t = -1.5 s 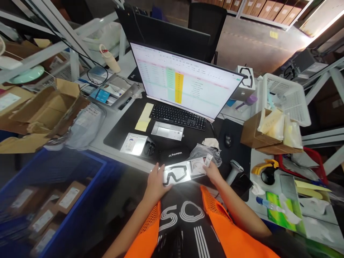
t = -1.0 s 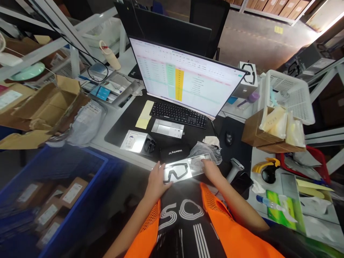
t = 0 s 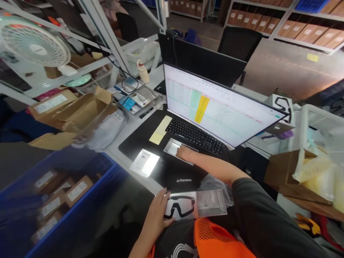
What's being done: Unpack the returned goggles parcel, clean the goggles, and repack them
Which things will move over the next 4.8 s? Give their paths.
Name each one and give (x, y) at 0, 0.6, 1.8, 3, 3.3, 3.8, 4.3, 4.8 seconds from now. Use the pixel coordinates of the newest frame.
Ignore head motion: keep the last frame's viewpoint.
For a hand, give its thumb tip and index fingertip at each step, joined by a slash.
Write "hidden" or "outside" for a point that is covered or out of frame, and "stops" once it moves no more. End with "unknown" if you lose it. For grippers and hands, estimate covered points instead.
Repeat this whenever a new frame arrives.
silver inner box tray: (211, 203) (211, 202) (213, 205) (208, 210) (211, 211) (211, 210) (212, 210) hidden
black goggles case: (183, 180) (183, 180) (197, 186) (205, 208) (209, 209) (209, 208) (210, 208) hidden
small printed card packet: (175, 149) (219, 191) (210, 204) hidden hidden hidden hidden hidden
right hand: (176, 160)/(176, 157) (226, 192)/(222, 188) (212, 186)/(217, 172) (215, 208)/(216, 204) (219, 212)/(224, 217) (225, 211)/(222, 208) (220, 210)/(226, 200) (188, 221)/(195, 187)

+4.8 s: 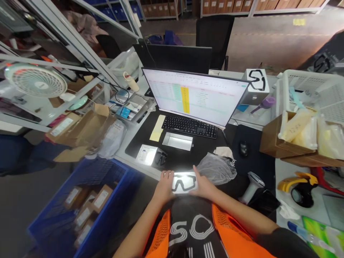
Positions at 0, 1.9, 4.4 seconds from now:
goggles-print box sleeve: (184, 182) (200, 179) (207, 179)
left hand: (172, 192)/(175, 173) (155, 128)/(156, 130) (142, 138)/(145, 133)

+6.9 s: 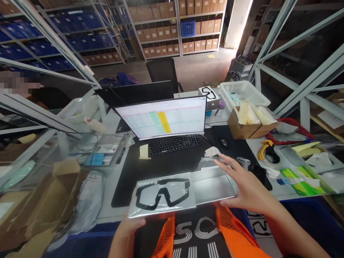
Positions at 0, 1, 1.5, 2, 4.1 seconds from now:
goggles-print box sleeve: (213, 179) (213, 179) (213, 179) (213, 179) (234, 186)
goggles-print box sleeve: (162, 196) (184, 178) (199, 172) (245, 92) hidden
silver inner box tray: (213, 185) (229, 177) hidden hidden hidden
left hand: (145, 219)/(150, 197) (169, 191)/(172, 183) (178, 188)/(171, 162) (192, 174)/(189, 168) (197, 189)/(193, 185)
right hand: (222, 198)/(215, 162) (249, 157)/(229, 147) (223, 196)/(217, 154) (244, 103)/(265, 96) (235, 213)/(253, 196)

